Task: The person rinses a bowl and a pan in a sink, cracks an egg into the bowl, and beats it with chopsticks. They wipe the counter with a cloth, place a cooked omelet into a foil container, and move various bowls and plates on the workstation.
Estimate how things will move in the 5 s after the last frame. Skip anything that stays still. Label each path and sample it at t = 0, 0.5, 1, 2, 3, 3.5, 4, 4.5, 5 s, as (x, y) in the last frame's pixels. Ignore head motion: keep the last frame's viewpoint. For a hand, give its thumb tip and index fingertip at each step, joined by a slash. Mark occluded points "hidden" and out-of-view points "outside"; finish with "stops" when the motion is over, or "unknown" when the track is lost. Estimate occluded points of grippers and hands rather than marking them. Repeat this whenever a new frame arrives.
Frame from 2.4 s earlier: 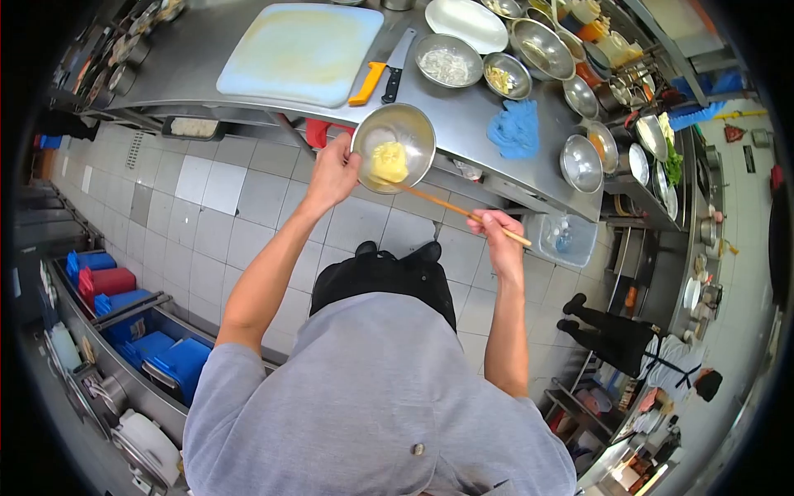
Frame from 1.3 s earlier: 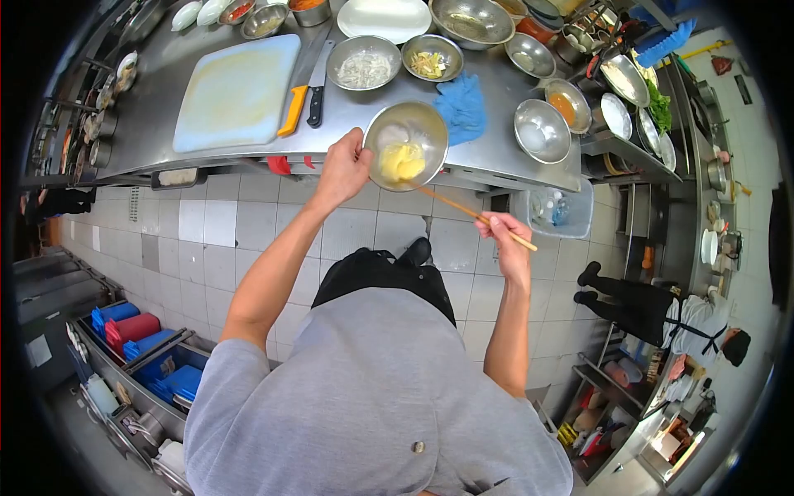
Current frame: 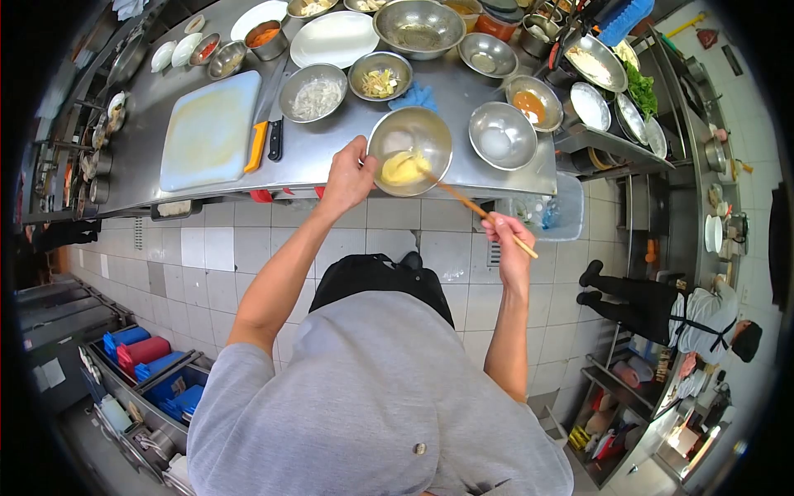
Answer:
steel bowl with beaten egg: (409, 151) (407, 150) (404, 148) (404, 139) (422, 146) (455, 140) (521, 159) (528, 148) (463, 135)
wooden chopsticks: (478, 211) (483, 214) (474, 213) (469, 208) (499, 219) (559, 206) (615, 212) (605, 192) (564, 174)
left hand: (371, 157)/(364, 163) (370, 157)/(363, 163) (368, 158)/(361, 164) (367, 149)/(359, 155) (384, 149)/(376, 155) (422, 144)/(422, 149) (497, 170)/(497, 176) (506, 161)/(501, 168) (429, 155)/(424, 165)
right hand: (498, 222)/(489, 217) (500, 213)/(491, 208) (493, 217)/(484, 212) (494, 209)/(484, 207) (506, 217)/(496, 215) (559, 208)/(549, 206) (619, 210)/(610, 210) (613, 194)/(605, 193) (577, 174)/(567, 172)

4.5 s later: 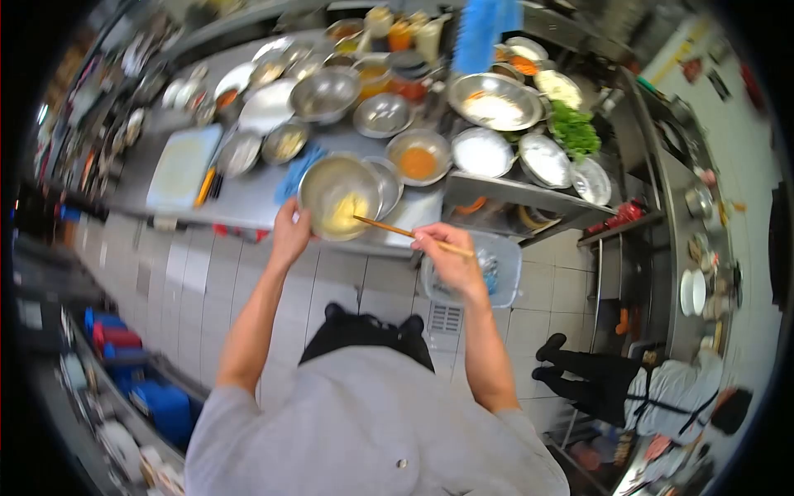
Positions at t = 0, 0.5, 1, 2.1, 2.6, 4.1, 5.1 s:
steel bowl with beaten egg: (340, 196) (286, 188) (219, 185) (200, 185) (201, 192) (230, 109) (305, 23)
wooden chopsticks: (413, 234) (349, 215) (261, 224) (245, 205) (245, 223) (268, 126) (304, 204)
left hand: (309, 208)/(307, 214) (261, 204)/(256, 211) (204, 197)/(201, 203) (189, 199)/(187, 205) (190, 206)/(189, 211) (211, 119)/(207, 123) (292, 31)/(293, 30)
right hand: (422, 236)/(419, 236) (359, 214)/(356, 214) (272, 219)/(272, 218) (249, 205)/(249, 205) (247, 218)/(250, 217) (282, 127)/(281, 128) (290, 225)/(289, 226)

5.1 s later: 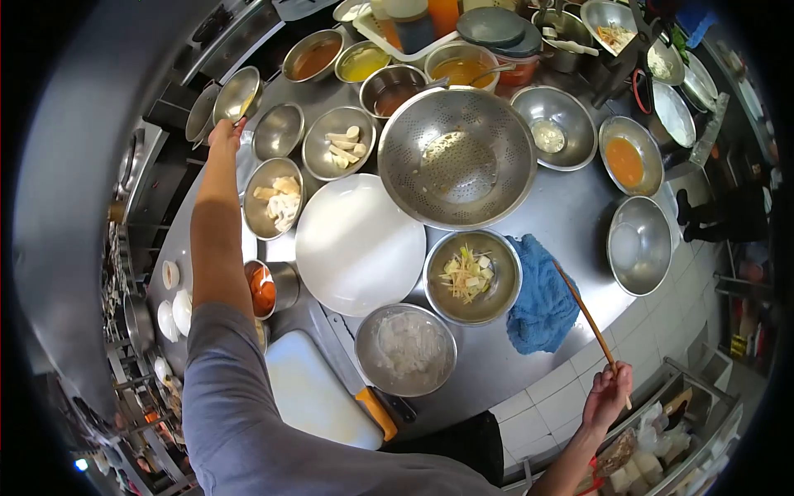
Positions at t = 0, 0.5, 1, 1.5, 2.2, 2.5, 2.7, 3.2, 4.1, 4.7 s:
steel bowl with beaten egg: (237, 97) (253, 101) (252, 103) (258, 108) (269, 116) stops
wooden chopsticks: (593, 329) (589, 322) (612, 333) (613, 346) (636, 343) (728, 279) (760, 259) hidden hidden hidden
small empty steel bowl: (278, 130) (278, 130) (278, 130) (268, 101) (339, 93) (525, 121) (553, 124) (574, 122) (557, 124) (557, 124)
left hand: (232, 120)/(230, 118) (246, 123)/(246, 130) (258, 133)/(255, 138) (252, 114)/(252, 121) (305, 110)/(304, 116) (534, 142)/(496, 119) (560, 137)/(533, 112) (639, 139)/(620, 125) unknown
right hand: (628, 369)/(618, 369) (621, 365)/(612, 361) (642, 372)/(632, 368) (639, 382)/(630, 379) (657, 357)/(659, 352) (749, 292)/(747, 288) (773, 281)/(771, 274) unknown

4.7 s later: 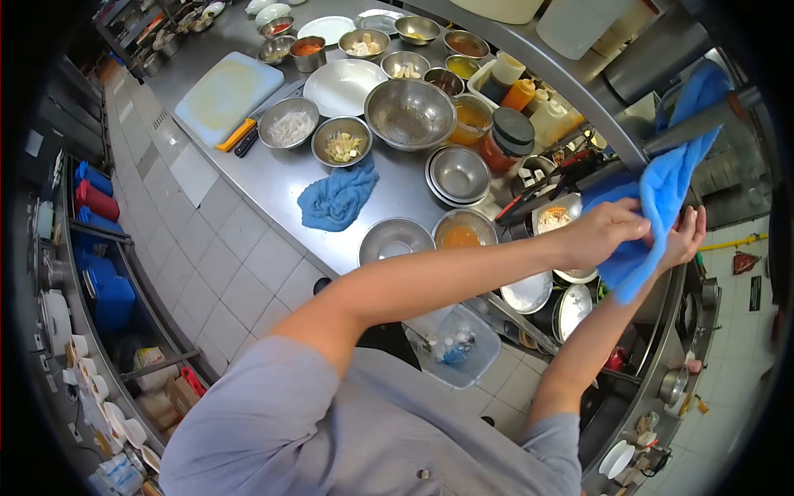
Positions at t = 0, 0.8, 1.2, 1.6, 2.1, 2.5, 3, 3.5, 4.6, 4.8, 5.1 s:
light blue towel: (651, 205) (681, 206) (670, 194) (692, 223) (681, 196) (676, 186) (665, 192) (648, 152) (641, 182) stops
left hand: (643, 245)/(653, 231) (681, 233)/(690, 221) (664, 190)/(670, 174) (684, 281)/(696, 250) (658, 245)/(672, 225) (669, 228)/(674, 198) (647, 203)/(664, 196) (585, 150)/(617, 161) (539, 271)/(567, 240) (506, 368)/(531, 360) (394, 492)/outside
right hand: (692, 209)/(694, 204) (668, 226)/(667, 197) (678, 235)/(681, 205) (674, 231)/(669, 218) (658, 221)/(656, 220) (667, 226)/(688, 209) (652, 273)/(688, 272) (602, 201)/(638, 194) (554, 423)/(579, 419) (431, 469)/(434, 466) (232, 441)/(233, 436)

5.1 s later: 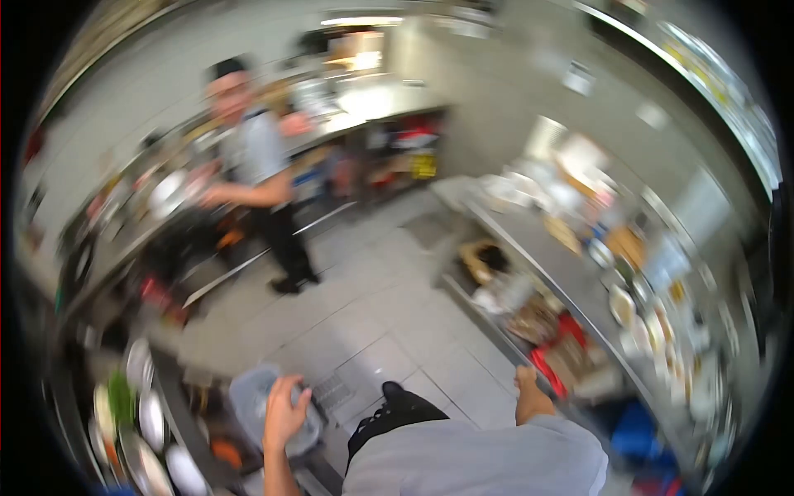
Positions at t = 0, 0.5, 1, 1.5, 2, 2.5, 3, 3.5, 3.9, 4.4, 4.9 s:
left hand: (306, 394)/(299, 381) (442, 382)/(447, 370) (443, 408)/(447, 401) (353, 403)/(349, 398) (338, 379)/(335, 374) (309, 425)/(314, 427) (225, 345)/(227, 344) (243, 377)/(247, 378) (220, 341)/(224, 346) (232, 356)/(234, 360) (225, 345)/(227, 348)
right hand: (516, 368)/(513, 373) outside (470, 495)/outside (478, 453)/(474, 454) (466, 353)/(464, 355) (390, 297)/(389, 301) (326, 274)/(324, 276) (302, 260)/(302, 261) (295, 256)/(297, 258) (306, 255)/(307, 257) (312, 257)/(311, 260)

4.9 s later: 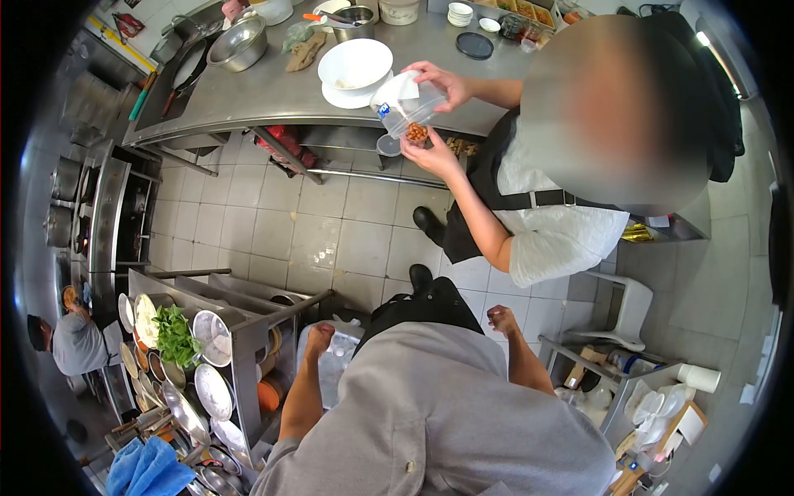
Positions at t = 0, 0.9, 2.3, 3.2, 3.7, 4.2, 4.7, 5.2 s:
dark round lid: (474, 46) (474, 46) (474, 46) (489, 34) (469, 8) (432, 31) (441, 31) (452, 16)
clear round plastic tub: (408, 103) (408, 103) (408, 103) (408, 103) (408, 103) (408, 103) (408, 103) (460, 29)
left hand: (330, 330)/(331, 331) (334, 335)/(334, 336) (292, 111)/(293, 111) (486, 48)/(492, 47) outside (421, 15)/(424, 12) (448, 45)/(455, 21) (466, 12)/(451, 2)
right hand: (491, 315)/(487, 315) (491, 310)/(487, 309) (423, 266)/(423, 268) (398, 304)/(397, 302) (408, 297)/(408, 295) (456, 140)/(465, 137) (456, 62)/(469, 49) (467, 22)/(463, 20)

